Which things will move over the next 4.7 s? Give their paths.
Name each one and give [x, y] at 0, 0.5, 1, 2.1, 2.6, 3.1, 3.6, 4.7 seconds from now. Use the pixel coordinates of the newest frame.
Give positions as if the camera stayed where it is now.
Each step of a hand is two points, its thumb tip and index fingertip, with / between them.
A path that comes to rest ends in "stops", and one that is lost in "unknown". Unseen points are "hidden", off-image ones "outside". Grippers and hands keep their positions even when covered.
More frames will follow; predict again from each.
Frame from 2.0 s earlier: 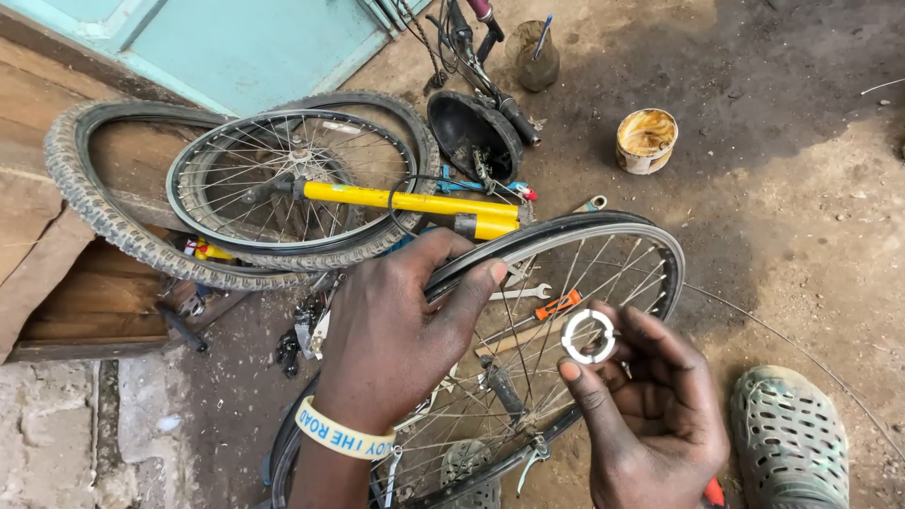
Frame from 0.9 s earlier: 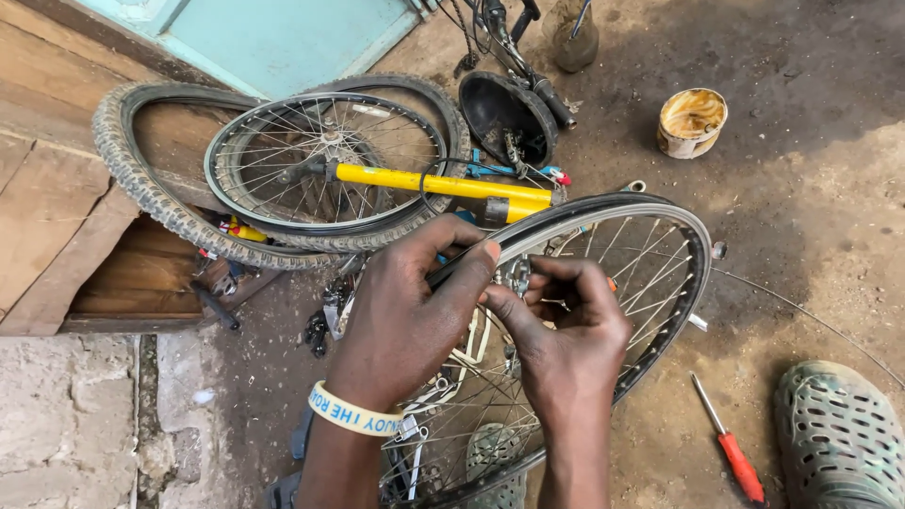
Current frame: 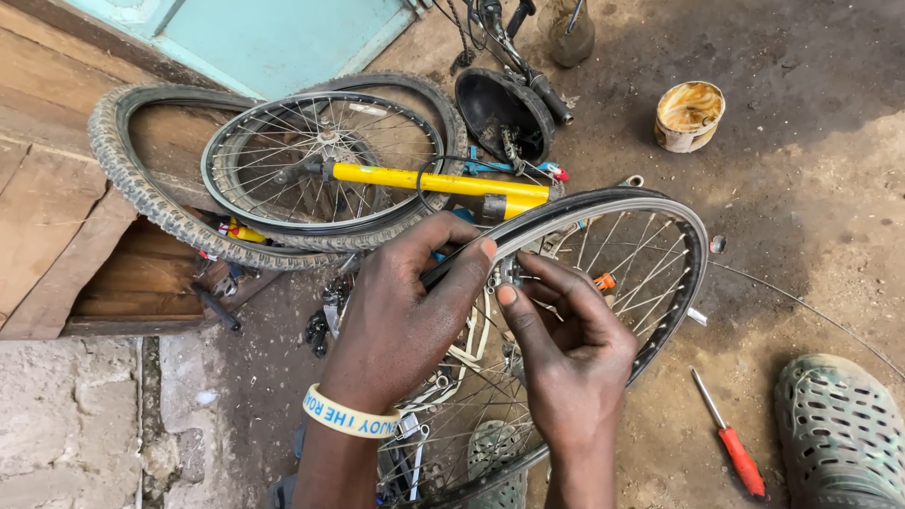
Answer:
black spoked bicycle wheel without tire: [506, 362] [517, 364] [526, 363] [530, 364] [525, 361] [521, 362] [518, 363] [527, 364]
round silver spoke wrench: [505, 271] [523, 275] [526, 278] [521, 290] [521, 278] [514, 277] [508, 279] [520, 275]
left hand: [487, 249]/[484, 267] [506, 254]/[505, 262] [514, 255]/[517, 272] [517, 262]/[519, 261] [508, 258]/[508, 259] [496, 256]/[500, 244] [496, 255]/[507, 248] [504, 252]/[514, 250]
right hand: [504, 297]/[524, 260] [511, 296]/[544, 257] [540, 290]/[526, 266] [537, 277]/[520, 268] [532, 292]/[540, 264] [521, 295]/[533, 265] [522, 282]/[537, 256] [521, 297]/[532, 268]

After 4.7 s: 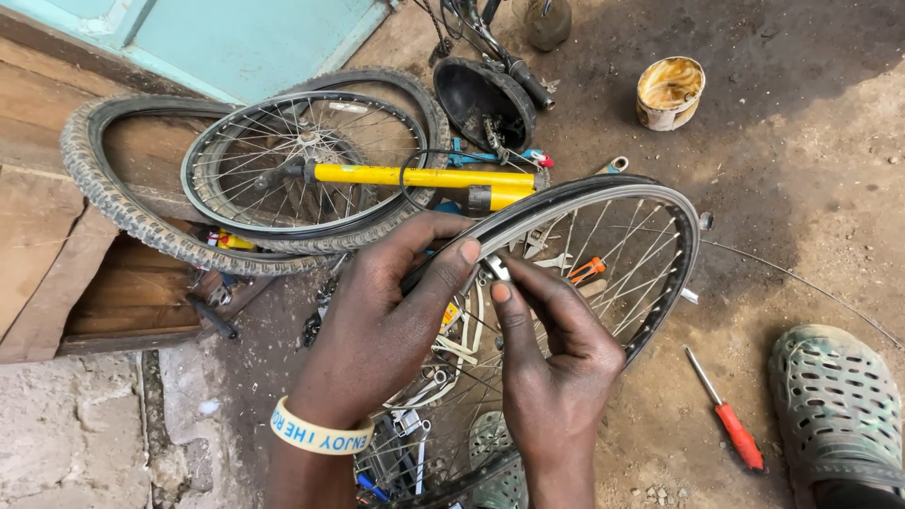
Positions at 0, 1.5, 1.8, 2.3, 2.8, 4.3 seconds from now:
black spoked bicycle wheel without tire: [502, 359] [504, 352] [505, 352] [504, 353] [514, 354] [485, 346]
round silver spoke wrench: [493, 269] [496, 266] [491, 269] [498, 267] [510, 275] [451, 263]
left hand: [471, 247]/[484, 243] [476, 240]/[457, 228] [476, 243]/[466, 224] [477, 239]/[474, 228] [500, 247]/[492, 241] [432, 244]/[438, 224]
right hand: [496, 290]/[505, 260] [506, 280]/[510, 240] [488, 287]/[490, 252] [534, 273]/[498, 247] [527, 270]/[543, 254] [442, 280]/[454, 250]

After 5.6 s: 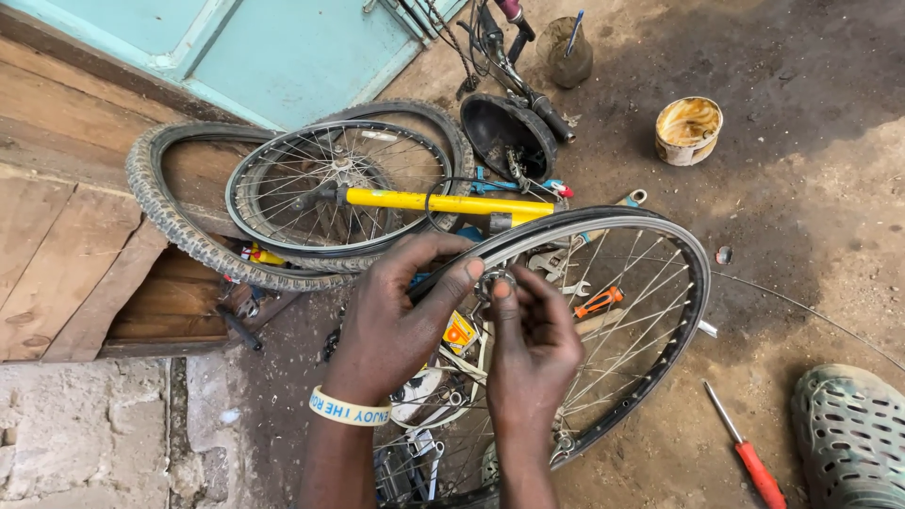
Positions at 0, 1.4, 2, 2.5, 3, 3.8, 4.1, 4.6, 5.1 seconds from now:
black spoked bicycle wheel without tire: [515, 362] [509, 362] [508, 366] [512, 367] [512, 368] [517, 366] [517, 365] [533, 369] [528, 366]
round silver spoke wrench: [493, 284] [483, 283] [489, 282] [490, 286] [492, 291] [491, 290] [485, 295] [567, 301] [537, 274]
left hand: [476, 265]/[479, 253] [470, 269]/[472, 249] [471, 272]/[471, 260] [480, 273]/[475, 255] [478, 275]/[479, 263] [475, 263]/[483, 259] [471, 267]/[476, 277] [494, 276]/[493, 280] [490, 271]/[474, 295]
right hand: [497, 291]/[512, 269] [484, 300]/[488, 274] [490, 294]/[513, 269] [503, 277]/[510, 277] [477, 303]/[480, 276] [519, 267]/[484, 302] [497, 284]/[485, 312] [546, 321]/[556, 315] [519, 291]/[559, 254]

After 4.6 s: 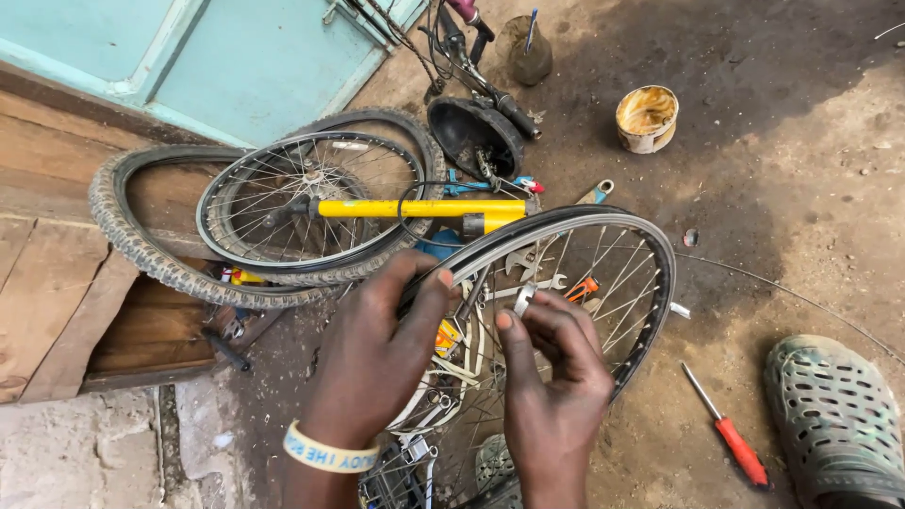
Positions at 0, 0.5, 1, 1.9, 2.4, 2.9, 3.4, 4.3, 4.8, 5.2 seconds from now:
black spoked bicycle wheel without tire: [491, 370] [486, 368] [485, 375] [467, 373] [464, 370] [464, 375] stops
round silver spoke wrench: [523, 300] [493, 276] [497, 285] [445, 286] [436, 289] [446, 287] [448, 292] [443, 296] [450, 287] [448, 294]
left hand: [445, 282]/[448, 286] [442, 278]/[430, 302] [443, 290]/[438, 320] [422, 280]/[420, 263] [420, 279]/[413, 257] [429, 291]/[416, 262] [433, 299]/[420, 258] [434, 296]/[421, 259] [423, 304]/[423, 258] [428, 304]/[421, 266]
right hand: [505, 322]/[514, 314] [477, 294]/[514, 254] [484, 299]/[516, 270] [453, 290]/[455, 269] [436, 309]/[451, 273] [460, 294]/[448, 276] [445, 310]/[464, 276] [437, 317]/[456, 278] [469, 287]/[466, 262] [447, 311]/[455, 280]

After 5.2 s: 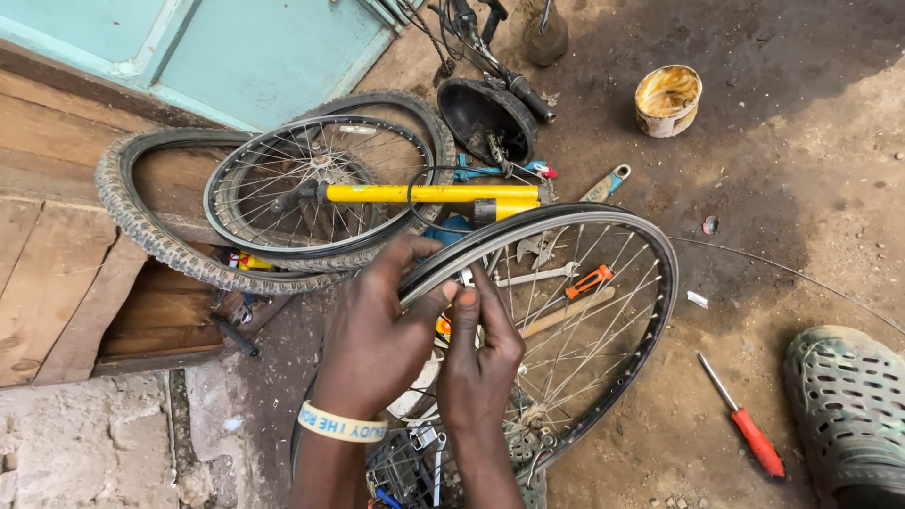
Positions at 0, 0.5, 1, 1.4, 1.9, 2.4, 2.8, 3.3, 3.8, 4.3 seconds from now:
left hand: [446, 289]/[437, 250] [444, 283]/[437, 255] [461, 276]/[440, 241] [449, 282]/[439, 250] [450, 298]/[437, 254] [442, 297]/[441, 278] [440, 293]/[423, 265] [435, 284]/[425, 251] [440, 276]/[422, 253] [452, 279]/[435, 243]
right hand: [466, 296]/[472, 265] [482, 272]/[447, 298] [476, 291]/[472, 264] [489, 283]/[488, 256] [472, 273]/[485, 263] [461, 288]/[478, 263] [454, 283]/[479, 271] [462, 277]/[436, 284] [450, 299]/[469, 261] [481, 275]/[473, 256]

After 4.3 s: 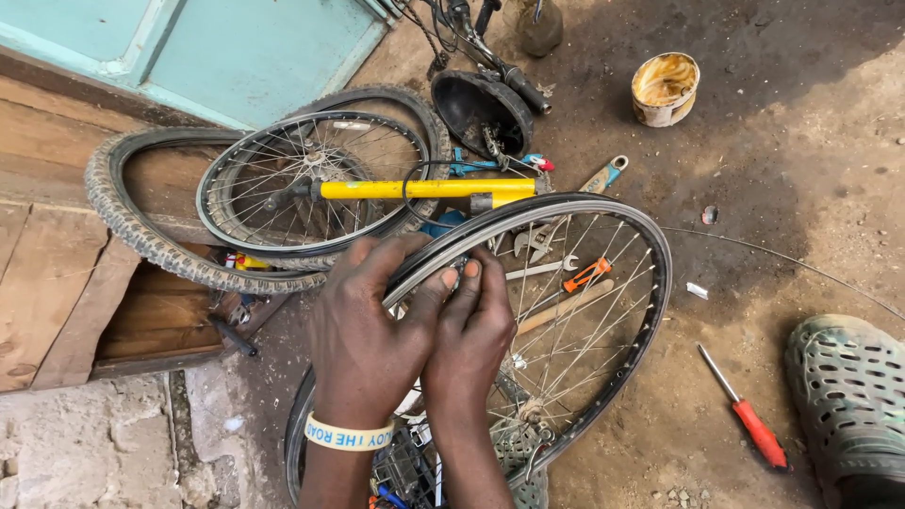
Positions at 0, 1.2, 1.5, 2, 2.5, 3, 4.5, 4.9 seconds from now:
black spoked bicycle wheel without tire: [481, 356] [492, 359] [492, 359] [490, 365] [491, 370] [491, 369] [475, 392] [473, 384]
round silver spoke wrench: [460, 269] [471, 271] [470, 271] [461, 279] [455, 278] [453, 287] [448, 301] [449, 295]
left hand: [443, 277]/[426, 241] [452, 276]/[442, 250] [459, 283]/[440, 245] [437, 287]/[435, 249] [445, 281]/[431, 247] [449, 291]/[425, 258] [435, 311]/[421, 261] [427, 307]/[424, 265]
right hand: [474, 272]/[467, 252] [486, 284]/[468, 264] [485, 273]/[488, 255] [481, 274]/[459, 312] [467, 295]/[464, 264] [475, 292]/[465, 268] [469, 281]/[460, 326] [455, 313]/[464, 274]

